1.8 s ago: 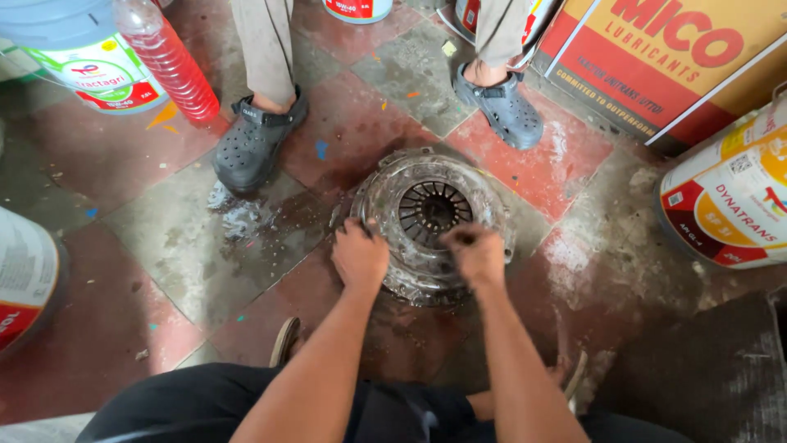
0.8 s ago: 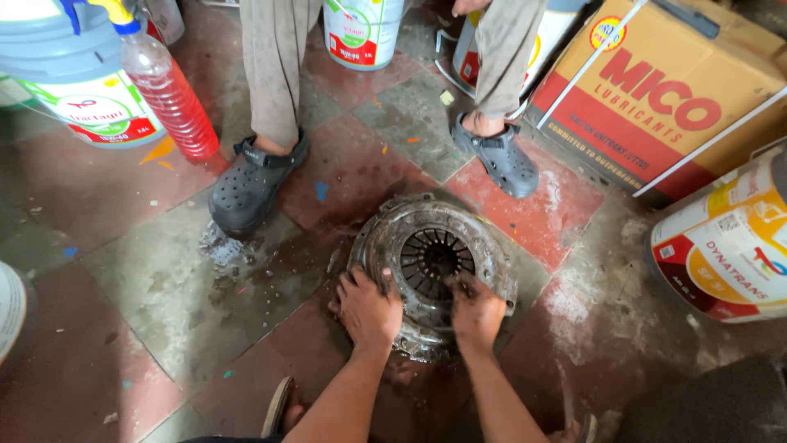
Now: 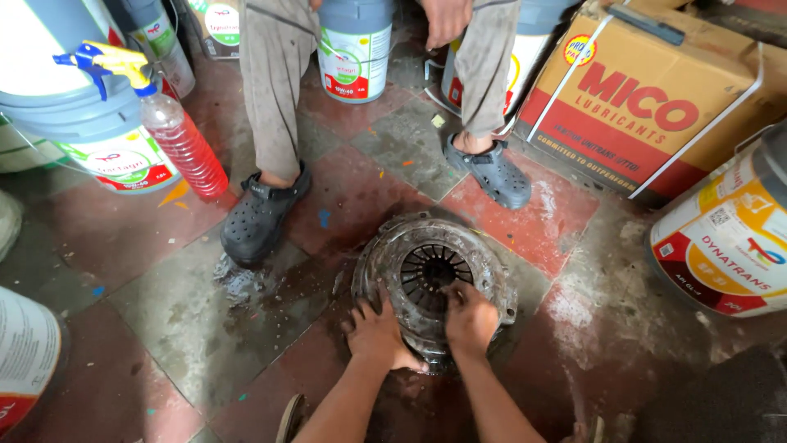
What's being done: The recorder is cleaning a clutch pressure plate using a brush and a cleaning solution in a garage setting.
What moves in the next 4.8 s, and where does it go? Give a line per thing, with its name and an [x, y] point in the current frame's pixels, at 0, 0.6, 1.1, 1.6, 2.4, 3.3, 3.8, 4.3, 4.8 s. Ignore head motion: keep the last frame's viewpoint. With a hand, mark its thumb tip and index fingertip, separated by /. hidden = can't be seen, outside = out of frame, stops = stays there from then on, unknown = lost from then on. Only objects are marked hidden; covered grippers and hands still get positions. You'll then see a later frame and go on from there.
small dark scrubbing brush: [453, 294] [447, 297] [447, 294] [457, 294] [447, 298] [445, 291] [501, 316] [502, 302] [500, 286]
left hand: [425, 373]/[376, 282] [431, 364]/[380, 281] [430, 367]/[382, 285] [431, 369]/[381, 284] [429, 366]/[381, 284] [435, 367]/[381, 284] [399, 258]/[367, 238] [403, 215]/[382, 203] [383, 286]/[340, 270]
right hand: [449, 293]/[450, 288] [448, 302]/[447, 298] [449, 301]/[447, 294] [455, 293]/[455, 290] [445, 300]/[442, 293] [444, 299]/[447, 295] [492, 306]/[496, 315] [484, 292]/[484, 299] [483, 283]/[487, 287]

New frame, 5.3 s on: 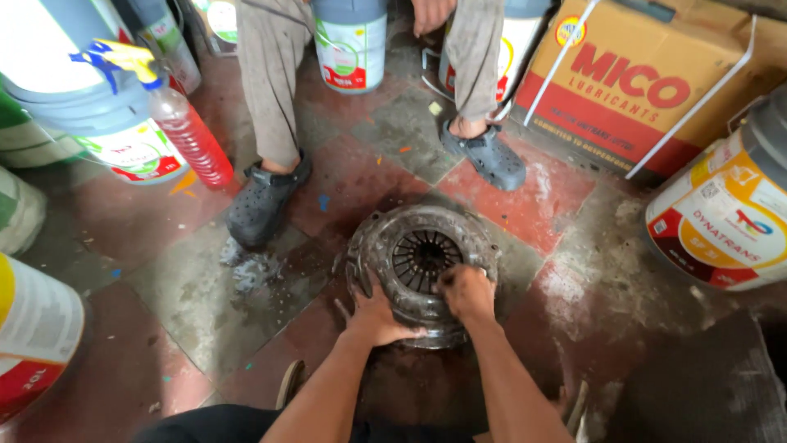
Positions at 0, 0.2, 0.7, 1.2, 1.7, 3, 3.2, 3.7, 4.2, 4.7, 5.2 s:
right hand: [436, 289]/[440, 285] [445, 284]/[442, 279] [444, 283]/[445, 279] [438, 281]/[440, 277] [443, 277]/[441, 271] [447, 269]/[448, 265] [432, 285]/[432, 281] stops

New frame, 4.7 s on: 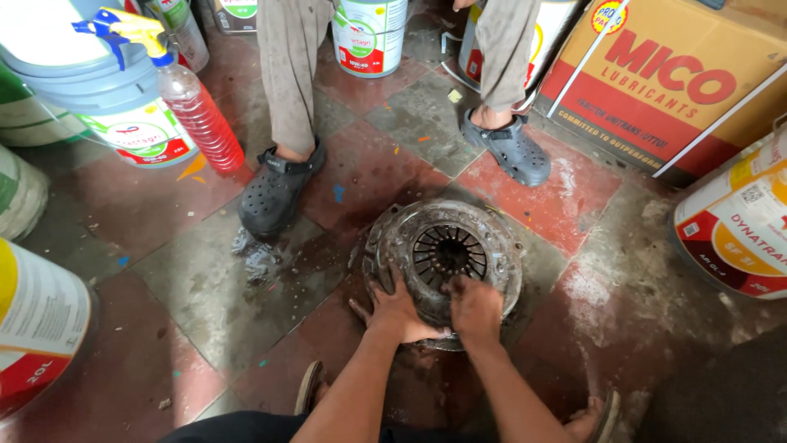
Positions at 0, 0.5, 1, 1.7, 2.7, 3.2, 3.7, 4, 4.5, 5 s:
small dark scrubbing brush: [454, 287] [455, 277] [504, 303] [509, 282] [469, 275] [459, 287] [454, 275] [449, 277] [465, 266] [594, 259]
left hand: [449, 338]/[385, 262] [450, 339]/[385, 262] [403, 239]/[366, 225] [391, 245]/[349, 239] [439, 343]/[374, 258] [432, 344]/[374, 256] [424, 337]/[379, 257] [415, 325]/[378, 257] [410, 320]/[376, 258] [407, 292]/[373, 253]
right hand: [455, 286]/[453, 281] [454, 286]/[453, 276] [497, 291]/[506, 297] [502, 271]/[511, 275] [462, 273]/[463, 270] [458, 284]/[460, 280] [455, 280]/[455, 271] [448, 286]/[448, 276] [463, 265]/[461, 263] [575, 257]/[581, 258]

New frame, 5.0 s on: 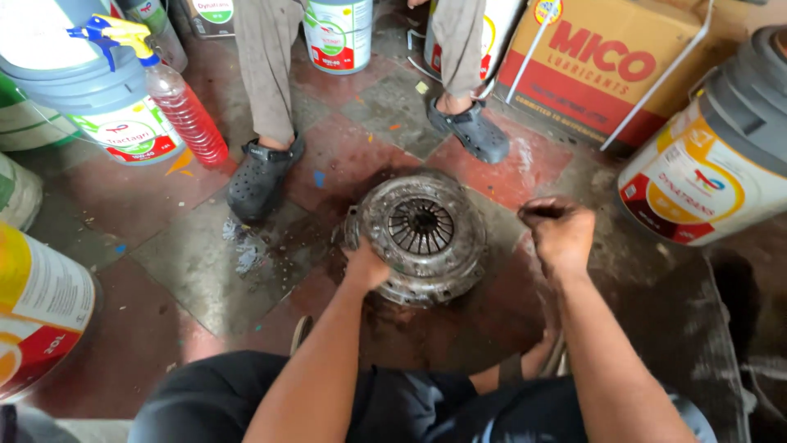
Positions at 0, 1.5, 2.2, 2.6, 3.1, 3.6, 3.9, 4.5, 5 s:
small dark scrubbing brush: [541, 210] [482, 287] [474, 286] [460, 290] [475, 297] [479, 288] [477, 294] [478, 290] [489, 275]
left hand: [390, 258]/[359, 227] [367, 265]/[358, 262] [415, 313]/[389, 290] [402, 285]/[393, 280] [409, 259]/[395, 264] [425, 252]/[411, 255] [425, 253]/[412, 254] [426, 262]/[418, 259] [424, 262]/[416, 259]
right hand: [526, 211]/[532, 211] [479, 287]/[484, 290] [474, 281]/[475, 286] [452, 288]/[456, 289] [472, 289]/[477, 290] [476, 290]/[482, 292] [469, 303]/[477, 293] [474, 289]/[474, 282] [487, 275]/[489, 270]

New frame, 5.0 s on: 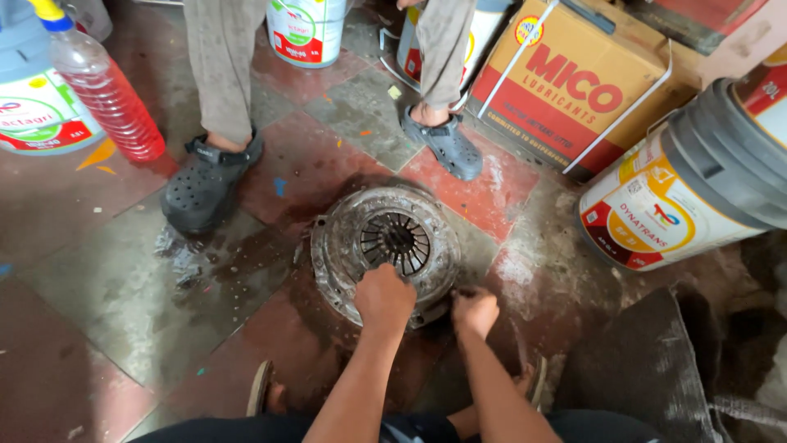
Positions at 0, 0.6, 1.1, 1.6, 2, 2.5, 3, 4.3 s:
round metal clutch pressure plate: [387, 253] [393, 251] [397, 251] [395, 253] [394, 253] [398, 254] [400, 261] [416, 252]
small dark scrubbing brush: [462, 293] [477, 291] [461, 289] [443, 303] [439, 309] [443, 310] [454, 310] [441, 318]
left hand: [403, 283]/[393, 280] [404, 281]/[392, 279] [408, 280]/[398, 278] [316, 274]/[312, 274] [351, 285]/[346, 286] [347, 287]/[343, 284] [336, 240]/[318, 231] [378, 278]/[353, 268]
right hand: [461, 293]/[462, 288] [466, 291]/[471, 292] [459, 286]/[467, 285] [439, 301]/[440, 302] [433, 310]/[436, 308] [439, 311]/[442, 318] [457, 299]/[451, 299] [446, 308]/[445, 309]

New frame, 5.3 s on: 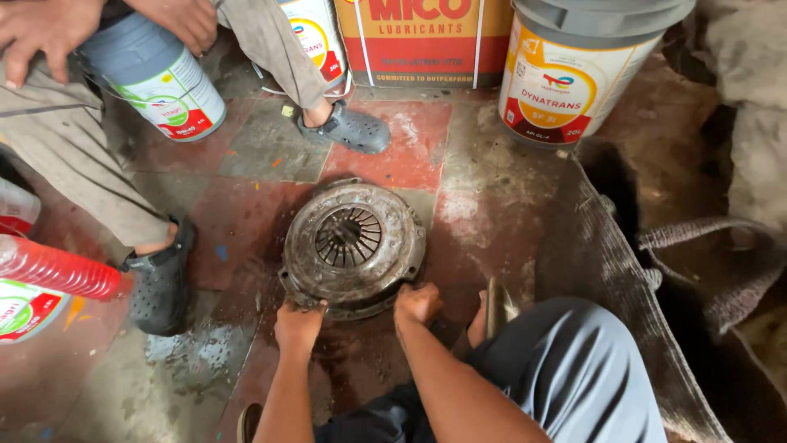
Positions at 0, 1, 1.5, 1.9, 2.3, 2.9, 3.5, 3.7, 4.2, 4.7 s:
round metal clutch pressure plate: [352, 246] [344, 254] [344, 259] [343, 256] [342, 258] [340, 262] [337, 263] [339, 261] [350, 256] [351, 257]
small dark scrubbing brush: [407, 288] [410, 295] [393, 304] [385, 305] [387, 308] [364, 323] [359, 335] [357, 331] [369, 328] [351, 334]
left hand: [325, 304]/[302, 297] [321, 306]/[305, 304] [324, 301]/[298, 305] [314, 294]/[306, 301] [295, 298]/[306, 305] [283, 306]/[298, 308] [283, 305]/[298, 311] [289, 307]/[301, 308] [293, 309]/[300, 311] [303, 313]/[304, 312]
right hand: [410, 284]/[417, 289] [409, 302]/[410, 292] [390, 311]/[394, 306] [376, 318]/[383, 312] [382, 323]/[385, 320] [364, 336]/[364, 333] [357, 347]/[360, 340] [354, 342]/[351, 342] [359, 339]/[363, 330] [346, 344]/[344, 338]

